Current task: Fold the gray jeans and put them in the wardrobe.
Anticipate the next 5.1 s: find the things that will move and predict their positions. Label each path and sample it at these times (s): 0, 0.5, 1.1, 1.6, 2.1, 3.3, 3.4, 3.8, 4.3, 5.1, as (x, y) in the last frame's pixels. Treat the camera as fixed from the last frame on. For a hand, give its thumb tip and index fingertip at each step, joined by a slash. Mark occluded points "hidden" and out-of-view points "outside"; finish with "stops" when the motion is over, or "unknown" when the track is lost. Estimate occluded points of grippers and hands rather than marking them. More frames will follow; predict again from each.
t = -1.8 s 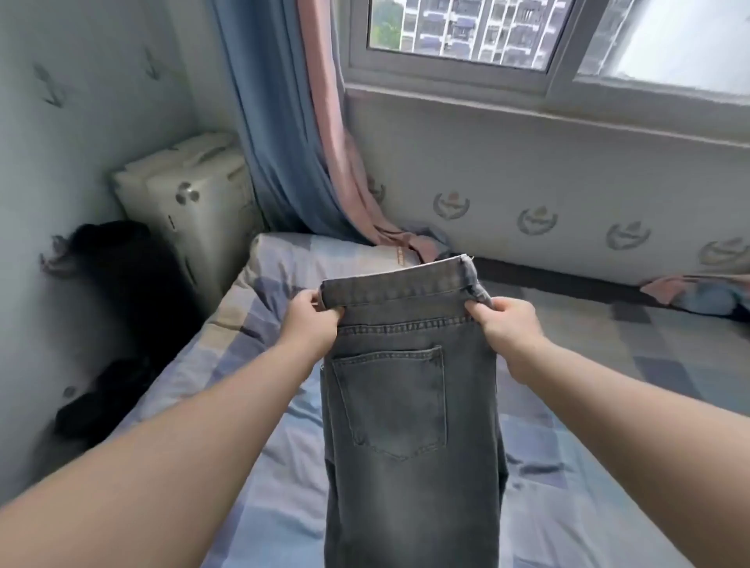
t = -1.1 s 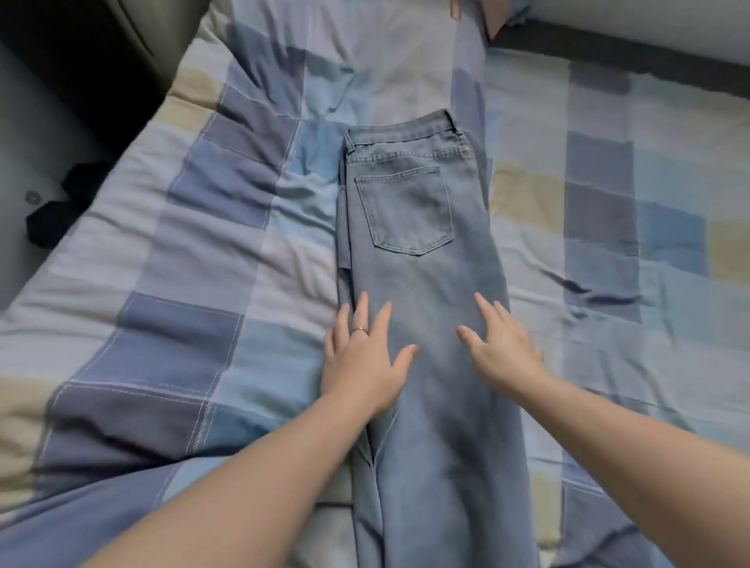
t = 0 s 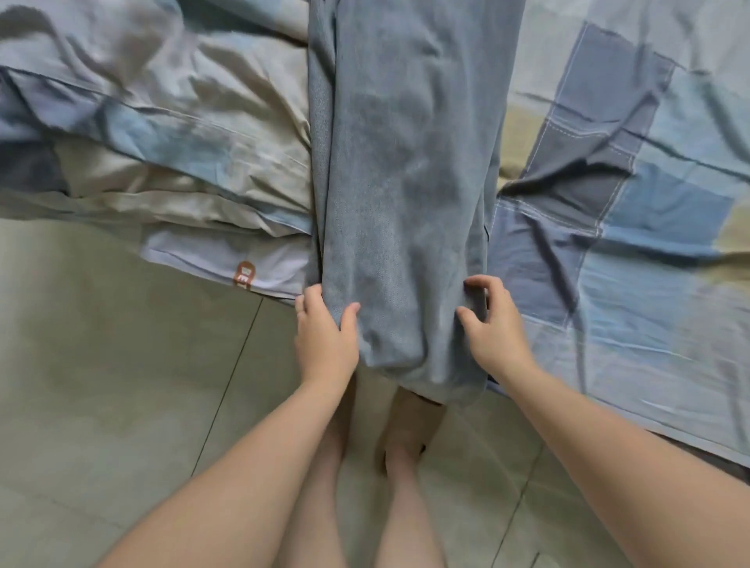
gray jeans: (408, 176) (404, 190) (404, 223) (403, 207) outside outside hidden hidden outside (335, 131)
left hand: (352, 302)/(328, 294) (353, 327)/(310, 309) (347, 338)/(334, 327) (323, 424)/(311, 408) (21, 512)/(62, 537) outside unknown
right hand: (459, 309)/(464, 284) (446, 330)/(454, 322) (434, 384)/(440, 372) (447, 459)/(443, 454) outside unknown

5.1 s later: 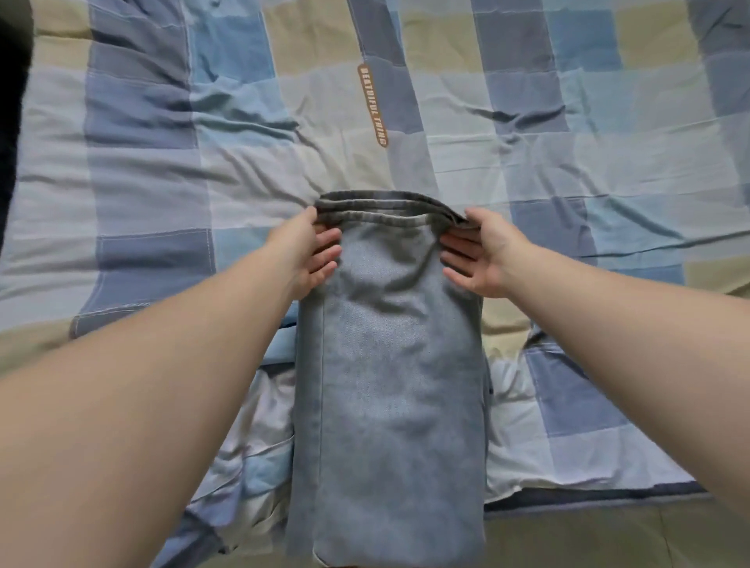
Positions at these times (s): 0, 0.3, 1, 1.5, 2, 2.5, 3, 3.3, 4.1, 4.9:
gray jeans: (393, 375) (393, 376) (390, 362) (390, 386) (392, 389) (396, 339) (402, 285) (388, 298) (391, 293) (387, 484)
left hand: (322, 212)/(336, 222) (348, 260)/(357, 265) outside (335, 539)/(293, 531) outside/(324, 561) (304, 435)/(310, 446) (297, 188)/(311, 189) (363, 247)/(340, 222) (362, 266)/(305, 227) (328, 458)/(284, 398)
right hand: (456, 214)/(439, 228) (455, 251)/(439, 262) (466, 526)/(452, 533) (434, 526)/(443, 524) (464, 561)/(470, 556) (539, 423)/(533, 430) (485, 207)/(473, 208) (409, 253)/(410, 234) (419, 283)/(465, 254) (442, 461)/(441, 466)

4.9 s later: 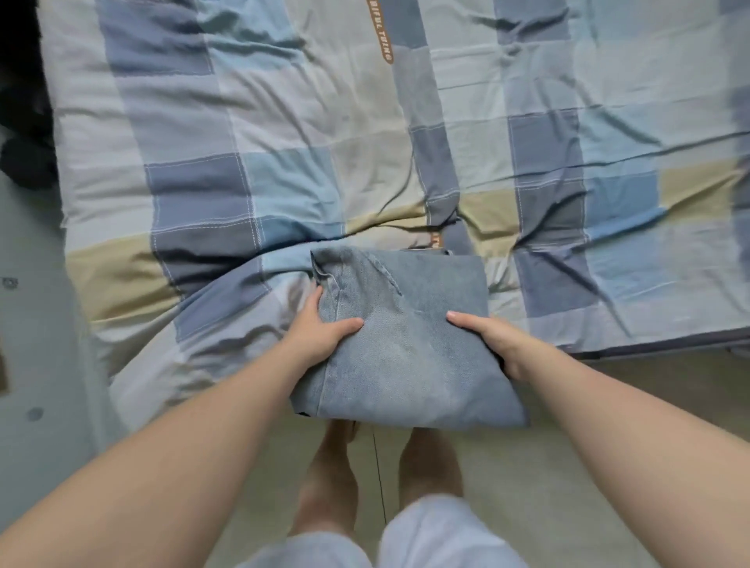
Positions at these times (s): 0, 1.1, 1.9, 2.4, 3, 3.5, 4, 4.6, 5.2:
gray jeans: (404, 342) outside hidden hidden outside outside outside outside outside

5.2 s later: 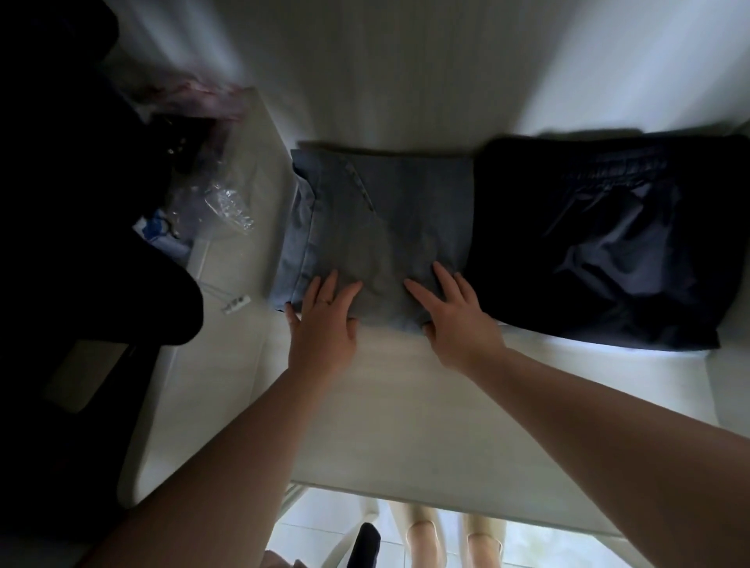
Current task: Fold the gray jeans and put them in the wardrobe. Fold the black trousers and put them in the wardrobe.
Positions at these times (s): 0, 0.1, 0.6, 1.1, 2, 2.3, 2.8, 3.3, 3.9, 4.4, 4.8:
left hand: (351, 319)/(356, 279) (359, 335)/(356, 290) (428, 512)/(409, 446) outside unknown
right hand: (425, 322)/(410, 276) (429, 334)/(415, 282) (471, 498)/(477, 431) outside unknown

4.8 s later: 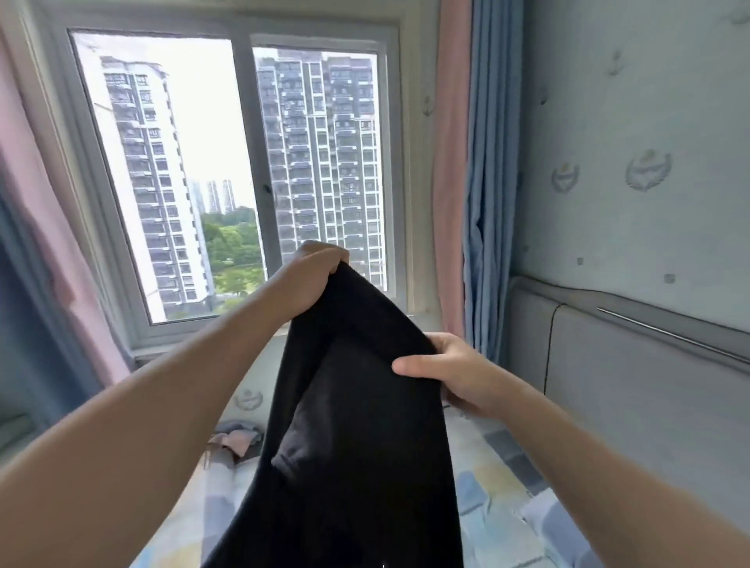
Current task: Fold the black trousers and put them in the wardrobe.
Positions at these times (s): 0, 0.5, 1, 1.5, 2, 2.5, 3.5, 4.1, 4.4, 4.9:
black trousers: (357, 433) outside outside outside outside outside outside outside outside outside
left hand: (340, 263)/(327, 268) (341, 458)/(338, 455) outside outside outside outside/(476, 521) (449, 522)/(456, 527) (406, 497)/(434, 509) outside outside
right hand: (390, 366)/(378, 350) (459, 541)/(465, 558) (465, 525)/(443, 530) outside outside (548, 498)/(544, 505) (510, 545)/(477, 542) outside (489, 552)/(480, 554) outside/(486, 565)

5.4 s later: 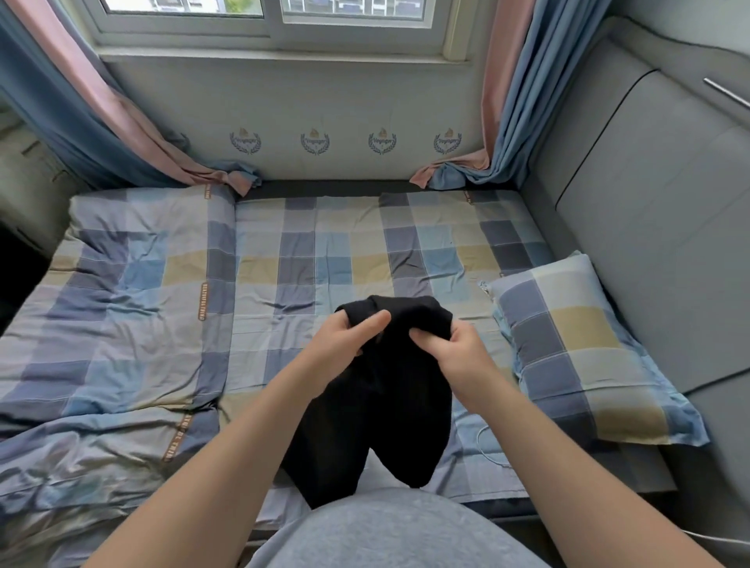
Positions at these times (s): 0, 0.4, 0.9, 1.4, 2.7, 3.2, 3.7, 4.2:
black trousers: (387, 392) (410, 381) (356, 389) (364, 396) (357, 413) (402, 357) (394, 354) (350, 395)
left hand: (390, 312)/(394, 315) (372, 370)/(381, 373) (345, 299)/(365, 301) (349, 292)/(359, 293) (354, 296)/(353, 314) (395, 366)/(375, 331) (303, 354)/(313, 345) (340, 292)/(345, 290)
right hand: (410, 331)/(400, 325) (433, 294)/(423, 292) (395, 363)/(403, 327) (403, 357)/(400, 363) (377, 367)/(370, 347) (429, 266)/(413, 263) (472, 256)/(453, 252) (432, 345)/(443, 328)

